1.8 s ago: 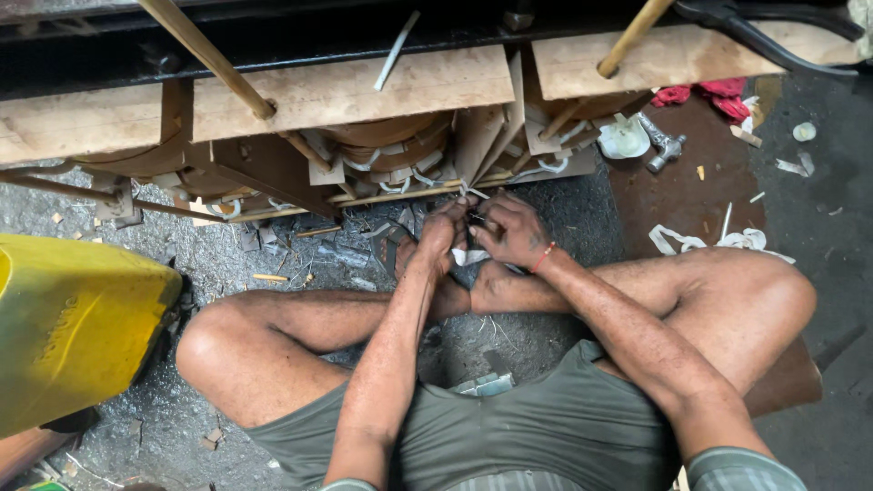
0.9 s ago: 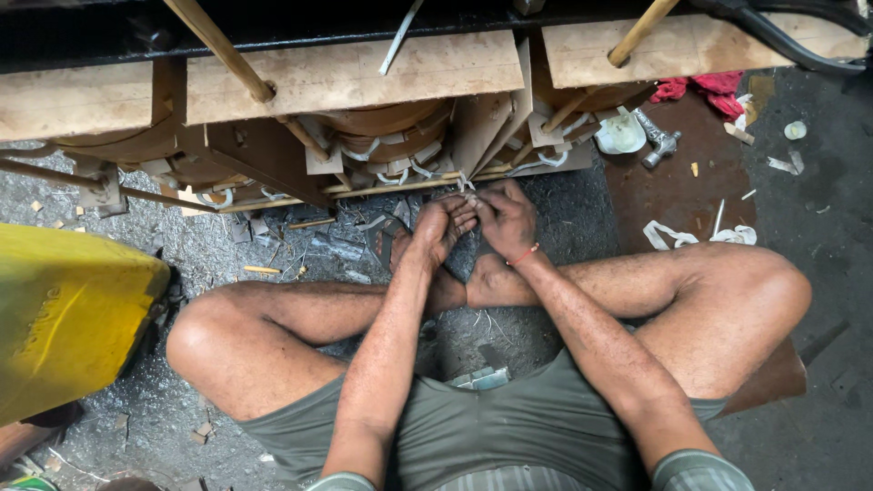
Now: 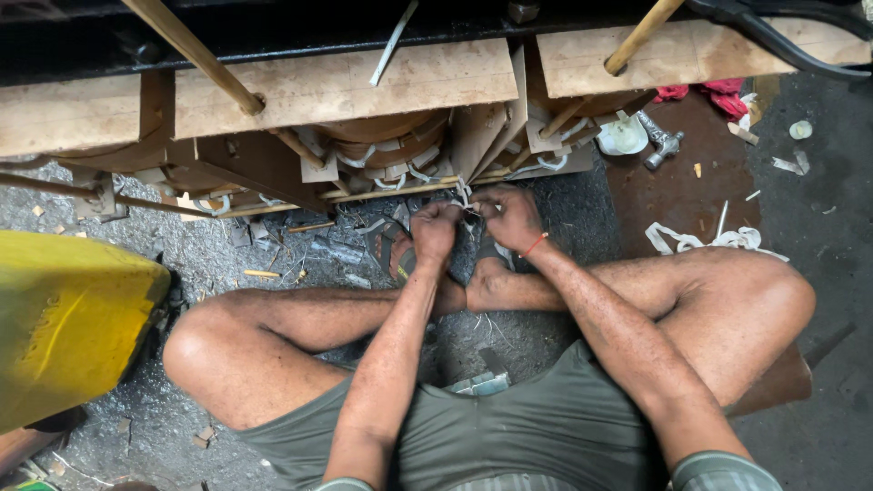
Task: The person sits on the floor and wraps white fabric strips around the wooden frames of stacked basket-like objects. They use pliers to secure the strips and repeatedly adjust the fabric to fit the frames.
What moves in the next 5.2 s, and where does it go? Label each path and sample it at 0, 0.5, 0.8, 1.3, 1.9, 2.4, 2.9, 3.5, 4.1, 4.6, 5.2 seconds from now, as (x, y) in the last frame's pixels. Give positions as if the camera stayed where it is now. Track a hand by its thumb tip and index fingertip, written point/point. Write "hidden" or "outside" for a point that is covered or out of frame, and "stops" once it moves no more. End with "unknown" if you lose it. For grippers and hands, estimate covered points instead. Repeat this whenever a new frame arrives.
black pliers: (767, 27) (767, 27) (767, 27) (767, 27) (745, 51) (527, 228) (504, 215) (498, 217) (494, 214) (485, 231) (739, 16)
white fabric strip: (471, 209) (476, 214) (496, 238) (467, 221) (495, 250) (493, 247) (491, 249) (488, 248) (488, 248) (461, 256) (541, 255)
left hand: (459, 195)/(460, 194) (470, 208)/(471, 204) (459, 211)/(457, 202) (459, 194)/(456, 186) (476, 174)/(466, 183) (465, 191)/(462, 192) (462, 199)/(467, 200) (456, 205)/(466, 212) (454, 204)/(463, 212) (446, 214)/(454, 220) (542, 255)/(540, 241)
right hand: (481, 200)/(472, 193) (480, 218)/(461, 197) (490, 196)/(484, 190) (489, 238)/(480, 221) (734, 98)/(778, 92) (515, 242)/(531, 241) (499, 228)/(500, 225) (491, 228)/(502, 221) (491, 225)/(499, 213) (480, 247)/(486, 232) (754, 55)/outside

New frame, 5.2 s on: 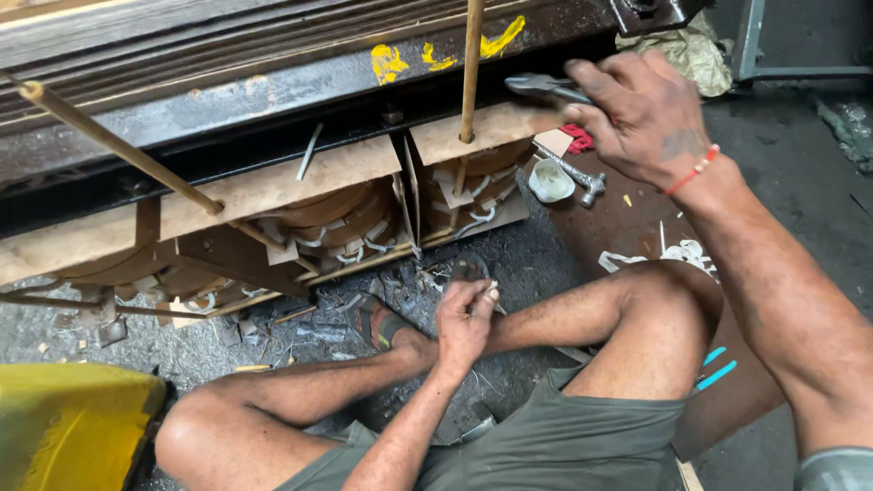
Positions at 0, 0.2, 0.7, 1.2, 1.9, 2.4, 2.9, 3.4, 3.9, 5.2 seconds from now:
black pliers: (566, 91) (547, 93) (555, 89) stops
white fabric strip: (491, 295) (487, 312) (480, 230) (491, 273) (495, 243) (495, 262) (469, 238) (488, 246) (465, 272) (466, 224)
left hand: (491, 294)/(487, 283) (487, 310)/(485, 299) (442, 303)/(438, 290) (437, 212)/(447, 219) (461, 225)/(464, 224) (451, 206)/(437, 179) (444, 245)/(437, 249) (437, 254)/(442, 262) (459, 246)/(468, 253) (484, 253)/(477, 240)
right hand: (571, 115)/(575, 75) (529, 118)/(549, 73) (494, 240)/(491, 233) (450, 220)/(446, 216) (477, 233)/(485, 201) (462, 187)/(453, 185) (468, 244)/(457, 244) (484, 227)/(469, 232) (476, 308)/(479, 311) (471, 218)/(469, 213)

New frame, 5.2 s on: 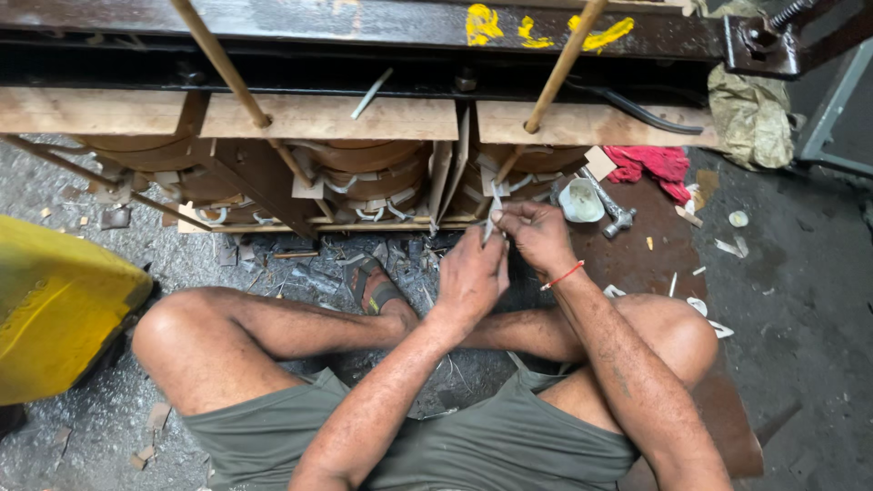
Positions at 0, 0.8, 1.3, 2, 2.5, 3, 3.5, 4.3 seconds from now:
white fabric strip: (492, 218) (491, 215) (492, 216) (500, 212) (488, 218) (486, 239) (502, 227) (499, 224)
left hand: (503, 251)/(500, 237) (494, 218)/(498, 221) (489, 227)/(473, 207) (492, 238)/(498, 243) (471, 231)/(472, 230) (490, 211)/(506, 214) (488, 214)/(493, 213) (480, 229)/(493, 218)
right hand: (498, 213)/(498, 208) (497, 213)/(494, 204) (500, 213)/(506, 199) (510, 223)/(527, 224) (515, 225)/(530, 222) (488, 256)/(506, 243) (509, 223)/(506, 209) (501, 229)/(498, 210)

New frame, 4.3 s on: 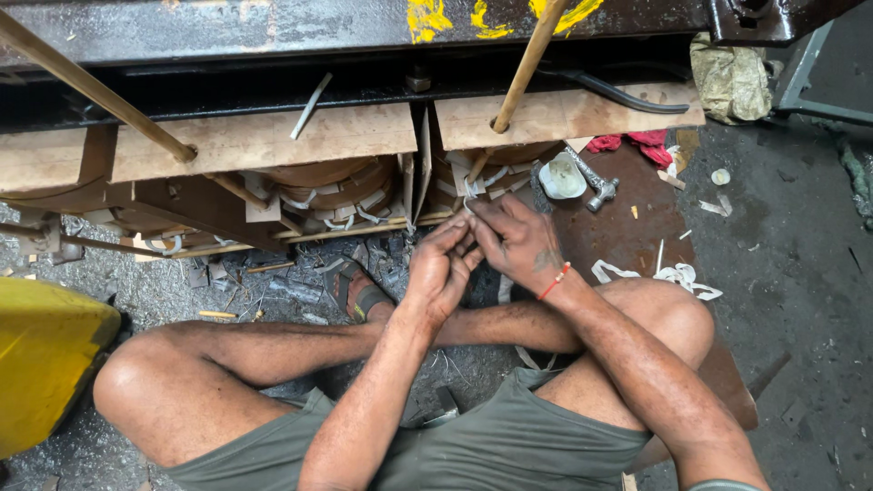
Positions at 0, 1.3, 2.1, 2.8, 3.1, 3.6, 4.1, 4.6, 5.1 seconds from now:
black pliers: (611, 90) (611, 90) (599, 99) (544, 213) (522, 215) (516, 212) (510, 210) (623, 174) (625, 94)
white fabric strip: (477, 218) (507, 262) (472, 259) (471, 285) (469, 278) (471, 291) (471, 286) (469, 267) (512, 280)
left hand: (458, 225)/(471, 211) (459, 237)/(459, 226) (471, 185)/(472, 190) (470, 198)/(481, 195) (472, 205)/(484, 206) (478, 214)/(473, 208) (470, 210)/(471, 205) (468, 259)/(463, 252) (501, 278)/(498, 260)
right hand: (480, 225)/(475, 205) (520, 225)/(519, 225) (587, 138)/(612, 86) (537, 234)/(552, 220) (520, 232)/(528, 224) (514, 234)/(521, 217) (501, 235)/(517, 217) (620, 217)/(614, 189) (542, 285)/(541, 196)

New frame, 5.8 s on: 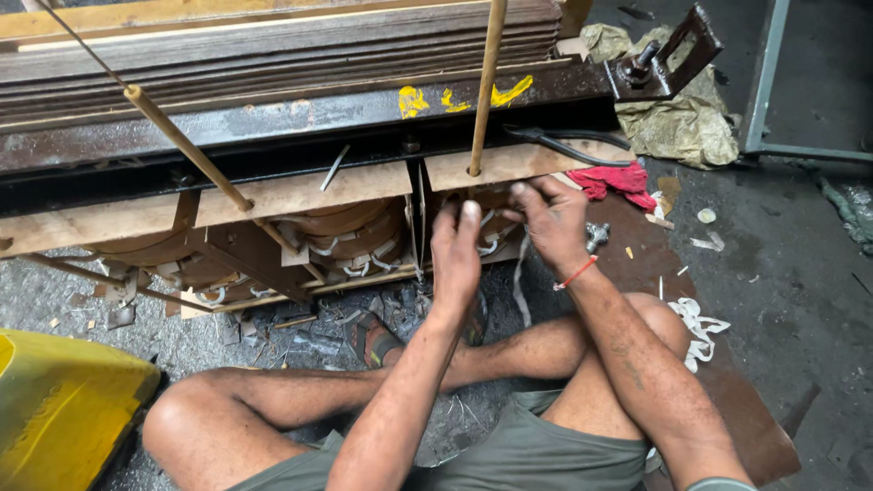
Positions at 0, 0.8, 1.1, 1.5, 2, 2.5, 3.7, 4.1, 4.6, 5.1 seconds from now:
white fabric strip: (521, 266) (536, 236) (482, 209) (493, 168) (527, 219) (505, 264) (482, 277) (503, 283) (513, 288) (514, 296)
left hand: (468, 211)/(460, 203) (424, 212)/(429, 202) (461, 246)/(468, 237) (446, 180)/(438, 133) (450, 158)/(448, 121) (439, 222)/(458, 169) (470, 214)/(481, 220) (476, 223)/(473, 239) (489, 220)/(488, 229) (488, 234)/(479, 213)
right hand: (519, 189)/(512, 190) (530, 204)/(517, 205) (482, 225)/(490, 184) (507, 159)/(502, 144) (495, 170)/(491, 114) (488, 196)/(493, 212) (496, 259)/(489, 250) (472, 185)/(455, 151) (473, 172)/(467, 151) (496, 204)/(488, 203)

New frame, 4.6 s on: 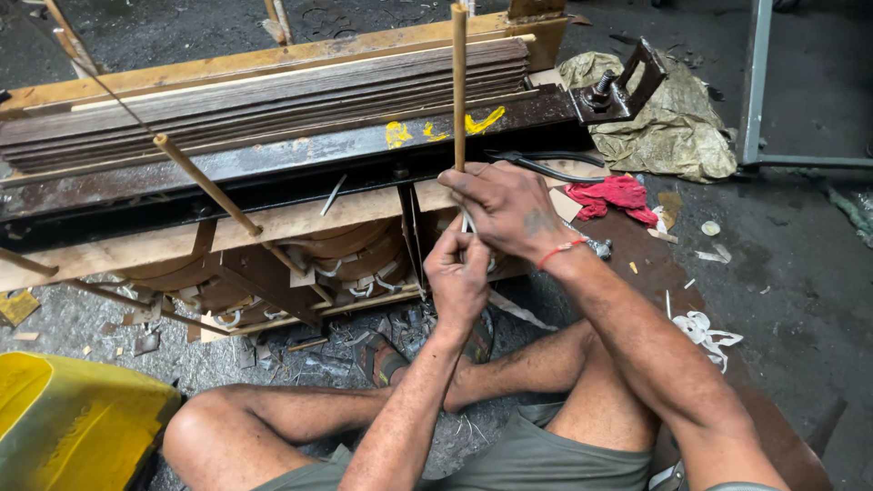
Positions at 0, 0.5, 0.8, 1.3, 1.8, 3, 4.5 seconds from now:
white fabric strip: (502, 300) (505, 308) (486, 301) (491, 294) (496, 296) (475, 308) (469, 213)
left hand: (478, 238)/(478, 246) (477, 250)/(469, 232) (469, 224)/(477, 233) (469, 226)/(472, 222) (466, 241)/(439, 217) (467, 229)/(473, 231) (461, 241)/(475, 226)
right hand: (458, 194)/(451, 176) (485, 224)/(479, 223) (485, 251)/(486, 248) (479, 222)/(478, 213) (486, 228)/(488, 218) (488, 236)/(489, 224) (475, 236)/(466, 215)

